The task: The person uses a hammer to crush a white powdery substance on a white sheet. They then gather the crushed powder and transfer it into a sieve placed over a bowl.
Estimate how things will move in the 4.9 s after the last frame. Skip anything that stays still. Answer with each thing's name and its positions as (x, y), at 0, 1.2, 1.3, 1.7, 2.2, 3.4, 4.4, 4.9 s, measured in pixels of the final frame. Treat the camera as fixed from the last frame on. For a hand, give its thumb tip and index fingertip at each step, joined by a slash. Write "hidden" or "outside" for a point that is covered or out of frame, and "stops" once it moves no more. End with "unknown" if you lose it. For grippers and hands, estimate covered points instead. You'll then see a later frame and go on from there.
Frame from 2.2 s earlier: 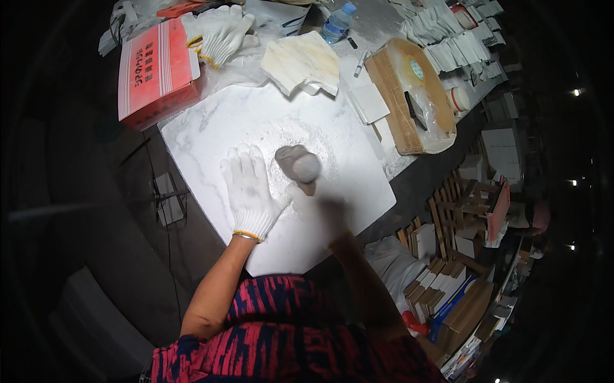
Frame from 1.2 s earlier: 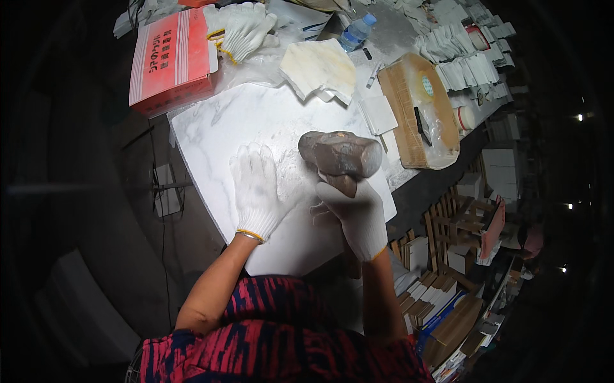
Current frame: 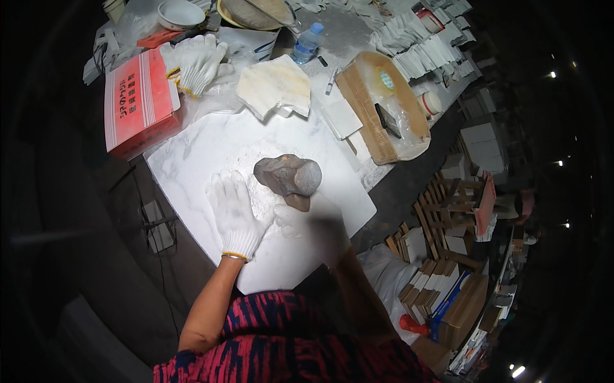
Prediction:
hammer with wooden handle: (292, 184) (307, 187) (294, 190) (306, 170) (288, 182) (296, 177) (285, 180) (280, 188)
right hand: (279, 218)/(286, 204) (288, 207)/(292, 210) (283, 206)/(287, 209) (292, 190)/(292, 193) (280, 207)/(281, 209) (285, 200)/(286, 200) (279, 203)/(285, 202) (278, 208)/(281, 207)

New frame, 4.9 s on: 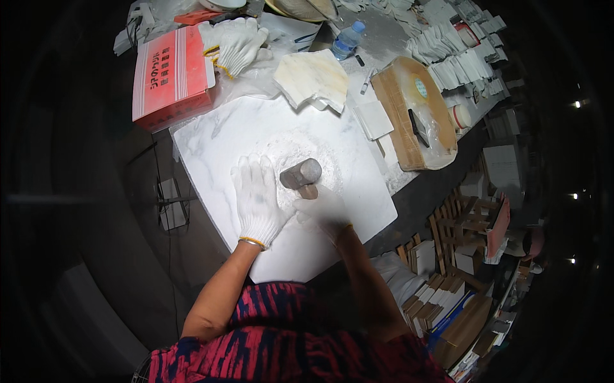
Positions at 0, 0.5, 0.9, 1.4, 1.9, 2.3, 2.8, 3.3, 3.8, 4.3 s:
hammer with wooden handle: (304, 181) (303, 184) (323, 171) (324, 175) (326, 169) (303, 179) (305, 175) (305, 181) (310, 190) (330, 179)
right hand: (299, 200)/(302, 200) (301, 203)/(305, 197) (307, 194)/(310, 190) (307, 200)/(312, 196) (309, 192)/(311, 192) (299, 203)/(302, 202) (299, 192)/(303, 192) (297, 196)/(304, 195) (308, 211)/(314, 205) (307, 201)/(314, 192)

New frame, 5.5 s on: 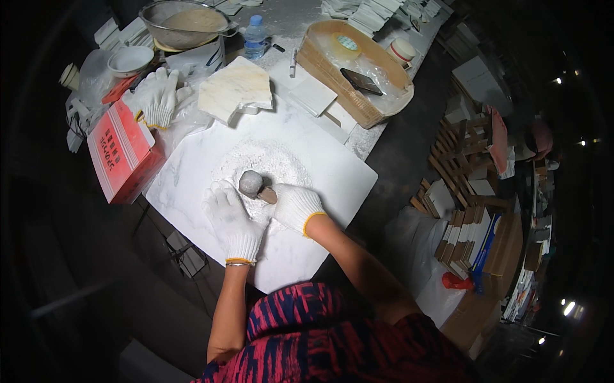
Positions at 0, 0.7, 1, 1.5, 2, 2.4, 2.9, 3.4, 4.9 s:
hammer with wooden handle: (259, 189) (265, 190) (263, 189) (259, 190) (263, 180) (281, 168) (289, 165) (283, 161) (268, 180)
left hand: (261, 209)/(226, 182) (326, 229)/(316, 201) (380, 283)/(377, 254) (391, 304)/(389, 274) (383, 321)/(378, 288) (260, 230)/(223, 196) (274, 201)/(230, 178) stops
right hand: (266, 204)/(276, 198) (271, 202)/(280, 197) (263, 205)/(279, 198) (263, 208)/(278, 199) (261, 204)/(277, 201) (272, 192)/(288, 187) (277, 192)/(282, 182) (280, 200)/(280, 188) (267, 204)/(278, 203)

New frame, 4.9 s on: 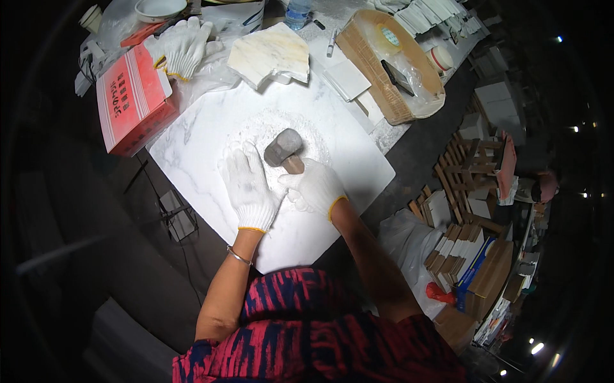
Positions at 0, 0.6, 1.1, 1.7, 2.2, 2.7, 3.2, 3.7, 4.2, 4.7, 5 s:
hammer with wooden handle: (288, 155) (291, 155) (286, 164) (284, 167) (289, 166) (309, 141) (302, 144) (285, 164) (293, 179) stops
left hand: (285, 177)/(249, 144) (286, 178)/(252, 145) (282, 183)/(248, 147) (278, 177)/(245, 149) (277, 184)/(247, 151) (283, 181)/(247, 149) (282, 179)/(246, 146) (284, 183)/(248, 146) (272, 186)/(247, 148) (254, 197)/(228, 175) (260, 189)/(231, 164)
right hand: (283, 180)/(292, 182) (285, 175)/(292, 178) (280, 184)/(294, 182) (278, 180)/(290, 177) (279, 184)/(293, 178) (294, 169)/(303, 163) (290, 180)/(298, 178) (283, 184)/(299, 180) (352, 118)/(359, 105) (271, 146)/(265, 133) (291, 117)/(290, 102)

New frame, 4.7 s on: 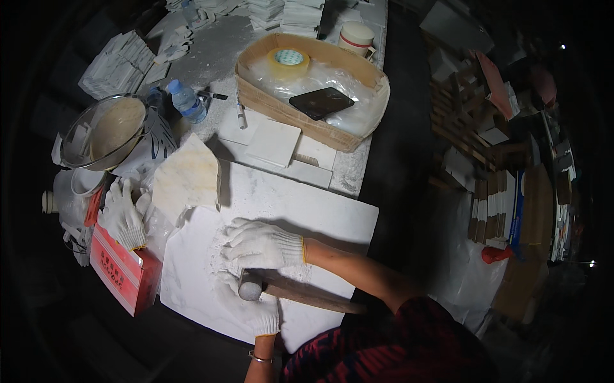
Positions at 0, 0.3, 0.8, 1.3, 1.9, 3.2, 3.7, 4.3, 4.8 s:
small square white tile: (273, 143) (273, 143) (273, 143) (273, 137) (268, 129) (262, 129) stops
left hand: (265, 287)/(234, 280) (263, 285)/(226, 278) (267, 287)/(227, 276) (266, 290)/(238, 273) (265, 286)/(254, 273) (265, 282)/(231, 273) (268, 287)/(242, 274) (264, 283)/(227, 275) (265, 281)/(228, 271)
right hand: (241, 259)/(230, 251) (243, 221)/(234, 207) (291, 165)/(291, 145) (288, 153)/(284, 131) (275, 162)/(283, 157) (286, 163)/(283, 159) (271, 169)/(274, 167) (279, 154)/(271, 143) (287, 166)/(291, 164)

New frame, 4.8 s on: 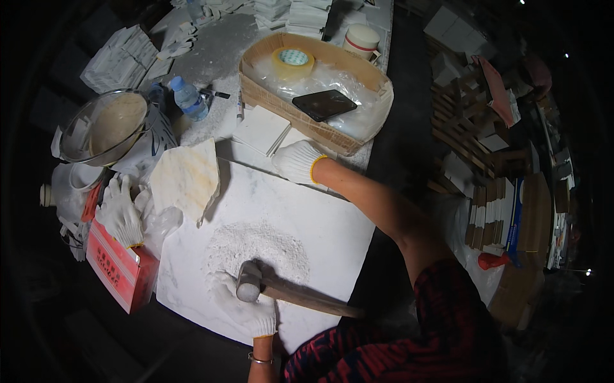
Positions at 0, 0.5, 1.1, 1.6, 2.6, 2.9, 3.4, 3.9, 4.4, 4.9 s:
hammer with wooden handle: (268, 286) (268, 286) (268, 286) (268, 286) (263, 279) (258, 269) (339, 259) (349, 258) (349, 259) (354, 257)
pile of white powder: (257, 251) (257, 251) (257, 251) (257, 251) (261, 268) (264, 257) (264, 257) (271, 260) (265, 256) (256, 254)
left hand: (260, 283)/(223, 273) (267, 285)/(223, 268) (268, 281)/(224, 268) (217, 259)/(193, 241) (239, 250)/(241, 231) (216, 254)/(205, 237) (210, 270)/(204, 248) (237, 258)/(225, 237) (250, 260)/(217, 258) (329, 275)/(314, 248)
right hand: (285, 167)/(288, 166) (238, 189)/(238, 184) (306, 212)/(298, 203) (291, 257)/(280, 242) (280, 290)/(294, 274) (279, 282)/(290, 273) (337, 282)/(346, 275) (341, 274)/(353, 261) stops

